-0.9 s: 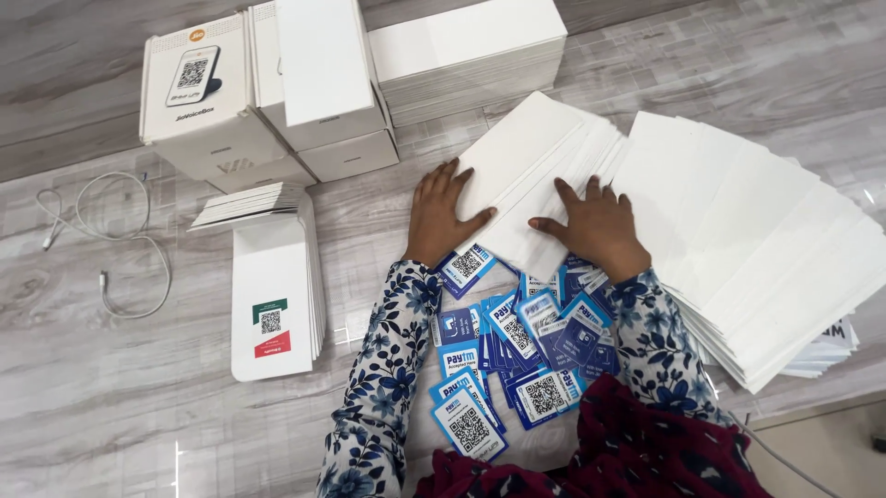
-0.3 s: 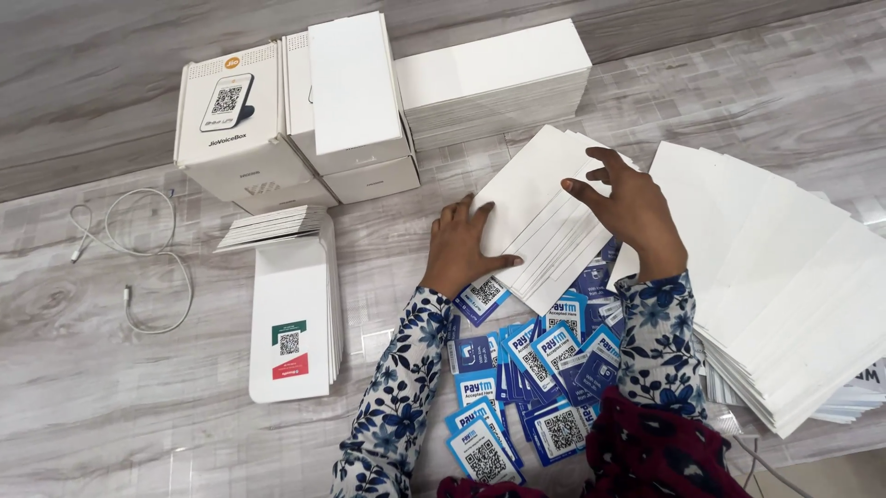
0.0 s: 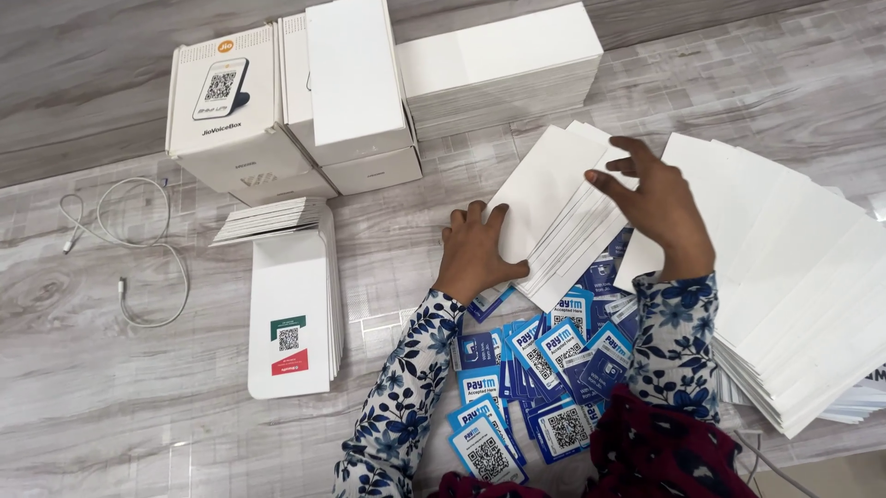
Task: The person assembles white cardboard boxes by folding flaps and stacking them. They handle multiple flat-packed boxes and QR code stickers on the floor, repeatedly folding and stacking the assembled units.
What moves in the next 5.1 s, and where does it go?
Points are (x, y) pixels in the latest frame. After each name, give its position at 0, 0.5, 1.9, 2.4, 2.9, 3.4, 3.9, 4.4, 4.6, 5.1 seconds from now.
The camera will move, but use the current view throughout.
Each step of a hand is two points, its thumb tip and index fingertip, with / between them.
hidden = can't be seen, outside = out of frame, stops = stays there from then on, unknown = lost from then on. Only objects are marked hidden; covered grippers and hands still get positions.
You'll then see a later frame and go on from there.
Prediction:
bundle of flat white cardboard sheets: (551, 203) (553, 198) (545, 204) (547, 209) (553, 202) (541, 202) (541, 201) (545, 201) (543, 199) (534, 198)
left hand: (523, 271)/(502, 211) (508, 235)/(520, 221) (478, 203)/(468, 208) (446, 197)/(456, 216) (449, 200)/(464, 212) (441, 199)/(456, 214) (489, 213)/(483, 205) stops
right hand: (587, 177)/(614, 146) (596, 148)/(642, 109) (665, 141)/(652, 165) (686, 150)/(650, 178) (665, 153)/(640, 171) (649, 152)/(626, 174) (658, 151)/(634, 175) (653, 149)/(635, 173) (650, 140)/(647, 141) (537, 205)/(520, 176)

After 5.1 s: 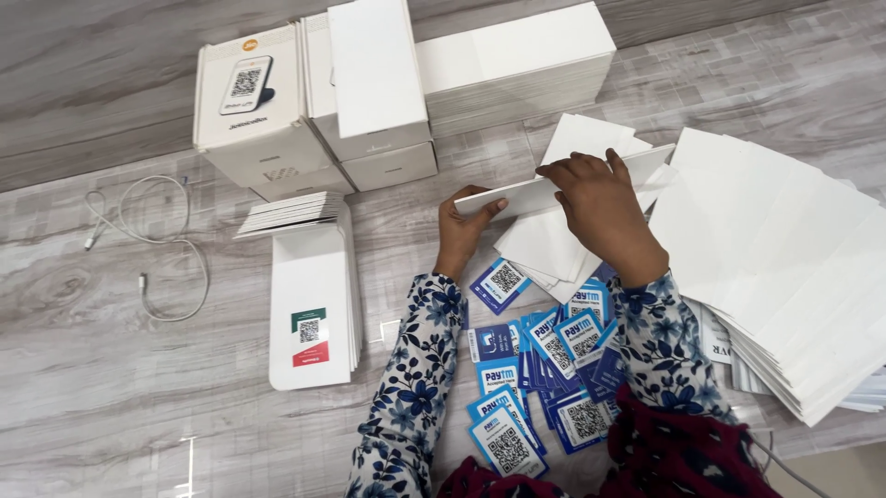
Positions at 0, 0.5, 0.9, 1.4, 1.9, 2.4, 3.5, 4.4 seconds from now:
bundle of flat white cardboard sheets: (556, 187) (556, 184) (558, 174) (534, 60) (521, 41) (518, 38) (516, 45) (516, 45)
loose pile of flat white cardboard sheets: (554, 224) (554, 224) (554, 224) (554, 224) (554, 224) (554, 224) (554, 224) (565, 197)
left hand: (505, 201)/(499, 199) (501, 200)/(496, 198) (504, 198)/(480, 172) (504, 190)/(492, 169) (510, 192)/(502, 175) (512, 191)/(505, 176) (512, 199)/(504, 179) (539, 210)/(523, 178)
right hand: (558, 195)/(542, 167) (552, 187)/(528, 166) (568, 163)/(541, 154) (533, 86)/(516, 60) (521, 67)/(500, 56) (484, 82)/(503, 54) (563, 170)/(582, 145) (548, 209)/(577, 171)

